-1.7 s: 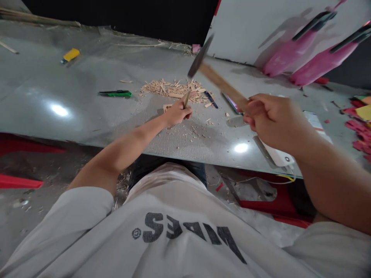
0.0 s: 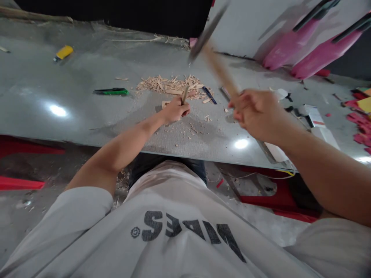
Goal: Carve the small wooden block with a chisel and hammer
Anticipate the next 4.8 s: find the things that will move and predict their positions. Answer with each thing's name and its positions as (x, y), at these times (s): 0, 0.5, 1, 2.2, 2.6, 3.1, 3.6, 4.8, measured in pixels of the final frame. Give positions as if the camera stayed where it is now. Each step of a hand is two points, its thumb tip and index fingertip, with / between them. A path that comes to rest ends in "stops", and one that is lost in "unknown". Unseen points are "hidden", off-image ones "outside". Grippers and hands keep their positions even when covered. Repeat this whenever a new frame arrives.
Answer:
wooden-handled hammer: (219, 69) (212, 86) (211, 90) (225, 80) (210, 95) (217, 69) hidden (206, 91)
left hand: (190, 107)/(197, 103) (188, 107)/(195, 98) (188, 108)/(196, 101) (198, 104)/(195, 108) (195, 99)/(195, 105) (195, 99)/(197, 102) (197, 97)/(197, 102) (198, 96)/(194, 104)
right hand: (222, 94)/(231, 111) (223, 98)/(231, 114) (223, 100)/(227, 115) (231, 95)/(235, 113) (230, 104)/(234, 118) (228, 93)/(228, 109) unknown

